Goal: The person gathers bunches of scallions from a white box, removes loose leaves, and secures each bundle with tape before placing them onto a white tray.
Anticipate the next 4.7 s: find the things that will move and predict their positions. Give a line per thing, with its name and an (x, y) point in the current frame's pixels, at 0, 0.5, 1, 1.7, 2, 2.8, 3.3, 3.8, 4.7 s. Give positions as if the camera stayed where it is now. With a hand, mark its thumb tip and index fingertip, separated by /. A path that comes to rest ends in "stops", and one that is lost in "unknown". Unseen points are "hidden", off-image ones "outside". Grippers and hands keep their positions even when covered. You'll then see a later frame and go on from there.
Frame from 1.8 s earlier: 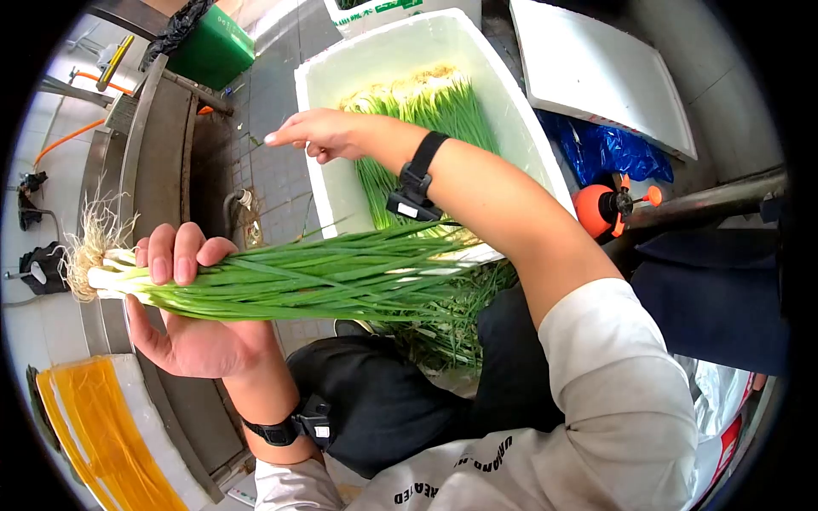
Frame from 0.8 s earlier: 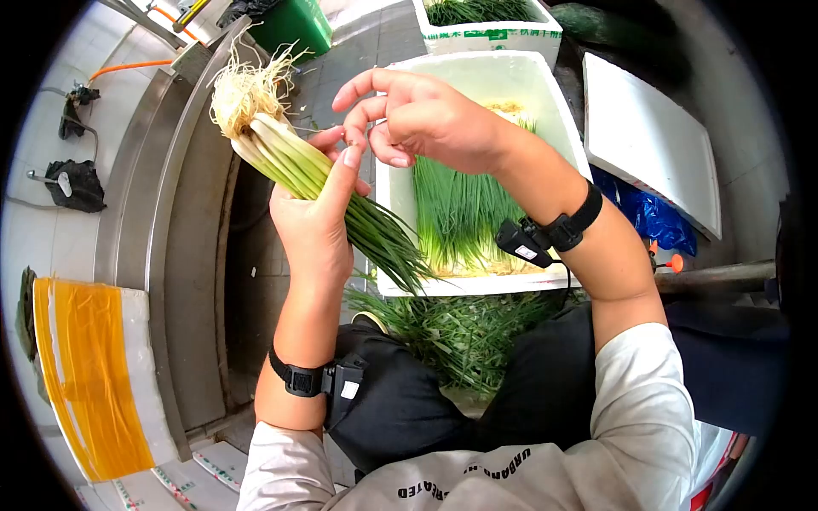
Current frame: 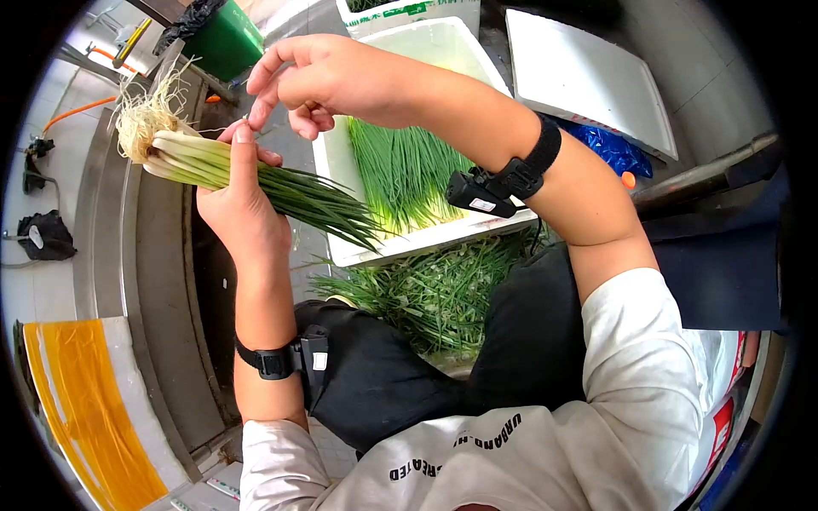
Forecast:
bunch of scallions: (249, 176) (267, 193) (278, 210) (249, 192) (261, 185) (286, 131) (292, 125) (293, 132) (294, 138)
left hand: (241, 127)/(243, 122) (236, 135)/(251, 139) (230, 142)/(260, 147) (180, 152)/(200, 154) (184, 147)/(205, 148) (247, 95)/(266, 102) (264, 85)/(281, 94) (259, 90)/(280, 98) (253, 98)/(277, 102)
right hand: (282, 99)/(257, 93) (262, 137)/(241, 126) (278, 146)/(264, 143) (485, 298)/(484, 291) (479, 247)/(440, 238) (444, 117)/(451, 116) (436, 113)/(448, 114) (446, 138)/(463, 140) (442, 135)/(447, 135)

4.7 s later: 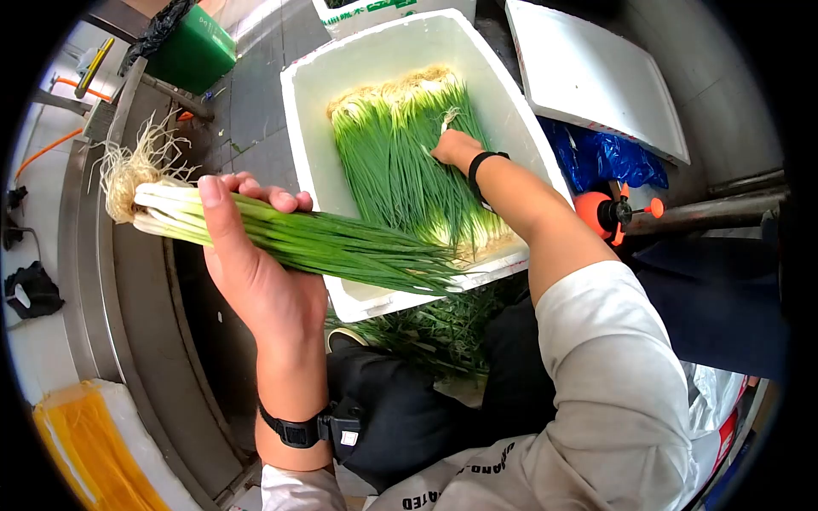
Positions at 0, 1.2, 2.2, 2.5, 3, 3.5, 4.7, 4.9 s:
bunch of scallions: (275, 235) (260, 252) (344, 389) (349, 366) (349, 334) (363, 330) (325, 342) (325, 347)
single scallion: (445, 160) (433, 142) (469, 358) (443, 357) (430, 320) (443, 288) (488, 265) (492, 259)
left hand: (201, 184)/(239, 178) (205, 191)/(237, 184) (396, 368)/(387, 307) (405, 346)/(391, 291) (384, 290)/(378, 265) (380, 268)/(374, 245) (255, 262)/(260, 245) (248, 276)/(259, 251)
right hand: (444, 148)/(449, 146) (422, 125)/(437, 125) (447, 376)/(432, 313) (412, 372)/(422, 325) (413, 305)/(415, 278) (410, 276)/(414, 256) (444, 271)/(447, 255) (451, 263)/(457, 249)

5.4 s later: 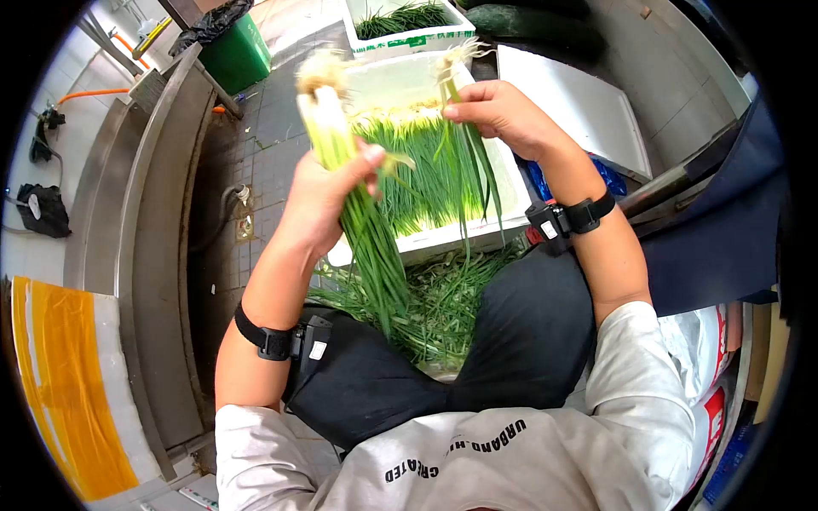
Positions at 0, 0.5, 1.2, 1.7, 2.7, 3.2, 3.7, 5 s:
bunch of scallions: (354, 192) (389, 211) (334, 163) (319, 154) (278, 141) (365, 193) (375, 219) (355, 195)
single scallion: (465, 128) (501, 112) (423, 172) (398, 178) (401, 193) (489, 126) (519, 128) (506, 151)
left hand: (376, 144)/(368, 150) (433, 224)/(418, 204) (369, 135)/(361, 124) (354, 127)/(347, 123) (310, 113)/(304, 118) (391, 205)/(378, 204) (392, 244)/(385, 237) (393, 210)/(386, 195)
right hand: (446, 113)/(449, 117) (491, 71)/(480, 73) (404, 149)/(419, 157) (377, 171)/(392, 176) (379, 190)/(396, 199) (512, 63)/(494, 97) (550, 67)/(547, 118) (528, 76)/(522, 129)

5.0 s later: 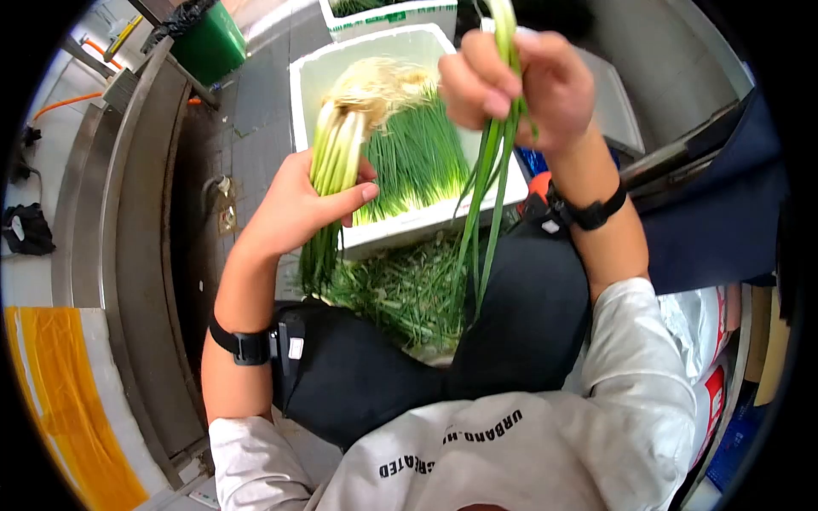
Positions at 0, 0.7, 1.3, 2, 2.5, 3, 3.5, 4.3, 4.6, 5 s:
bunch of scallions: (332, 179) (285, 126) (274, 123) (295, 115) (334, 170) (387, 199) (369, 156) (358, 154) (347, 159) (340, 155)
single scallion: (504, 121) (379, 170) (383, 165) (391, 164) (485, 87) (559, 89) (392, 154) hidden hidden hidden
left hand: (376, 192)/(367, 176) (333, 103)/(324, 95) (309, 93)/(302, 90) (310, 88)/(300, 89) (379, 145)/(364, 147) (431, 208)/(423, 203) (344, 87)/(378, 93) (326, 87)/(345, 107) (322, 87)/(331, 102) (334, 97)/(338, 104)
right hand: (526, 37)/(521, 96) (352, 144)/(374, 184) (356, 128)/(361, 164) (360, 120)/(370, 160) (488, 9)/(465, 37) (575, 4)/(554, 23) (367, 99)/(366, 100) (503, 6)/outside unknown

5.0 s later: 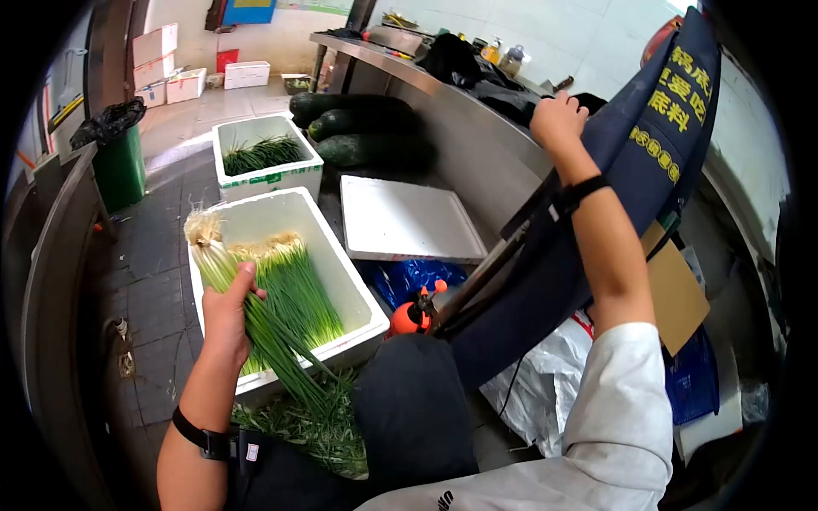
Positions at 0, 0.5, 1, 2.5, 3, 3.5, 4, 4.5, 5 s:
bunch of scallions: (253, 307) (228, 297) (237, 290) (239, 305) (241, 308) (260, 323) (251, 314) (252, 310) (281, 331)
white tape roll: hidden (268, 231) (263, 248) (284, 273) (289, 265) (278, 283) (276, 281) (286, 298) (288, 258)
left hand: (250, 262)/(249, 267) (237, 258)/(235, 257) (257, 261)/(245, 248) (239, 261)/(238, 265) (243, 263)/(242, 270) (263, 285)/(263, 264) (234, 265)/(246, 265) (246, 267)/(255, 267) (302, 311)/(290, 308)
right hand: (542, 113)/(546, 108) (276, 229)/(268, 220) (270, 258)/(270, 240) (274, 258)/(272, 263) (276, 250)/(270, 253) (258, 268)/(256, 273) (259, 264)/(275, 268) (285, 248)/(286, 299) (313, 207)/(286, 257)

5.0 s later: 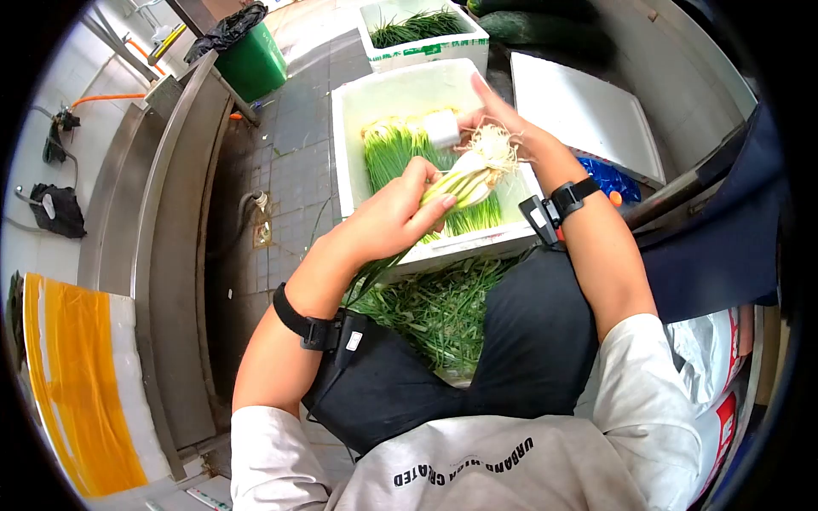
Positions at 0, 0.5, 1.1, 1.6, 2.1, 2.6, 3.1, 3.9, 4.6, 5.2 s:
bunch of scallions: (419, 215) (389, 227) (389, 189) (399, 191) (387, 174) (406, 193) (412, 186) (409, 177) (412, 182) (406, 198)
white tape roll: (442, 129) (395, 195) (457, 144) (441, 156) (455, 138) (449, 126) (446, 133) (433, 138) (435, 132) (427, 141)
left hand: (449, 194)/(435, 188) (429, 174)/(418, 161) (404, 138)/(403, 127) (407, 145)/(408, 126) (384, 131)/(386, 117) (392, 128)/(412, 129) (428, 161)/(414, 129) (424, 154)/(415, 133) (431, 160)/(417, 138) (406, 144)/(406, 127)
right hand: (474, 71)/(440, 128) (406, 188)/(414, 180) (464, 139)/(445, 147) (451, 153)/(431, 162) (440, 139)/(463, 141) (422, 134)/(449, 129) (420, 138)/(458, 137) (417, 138)/(439, 134) (412, 137)/(437, 130) (419, 136)/(427, 138)

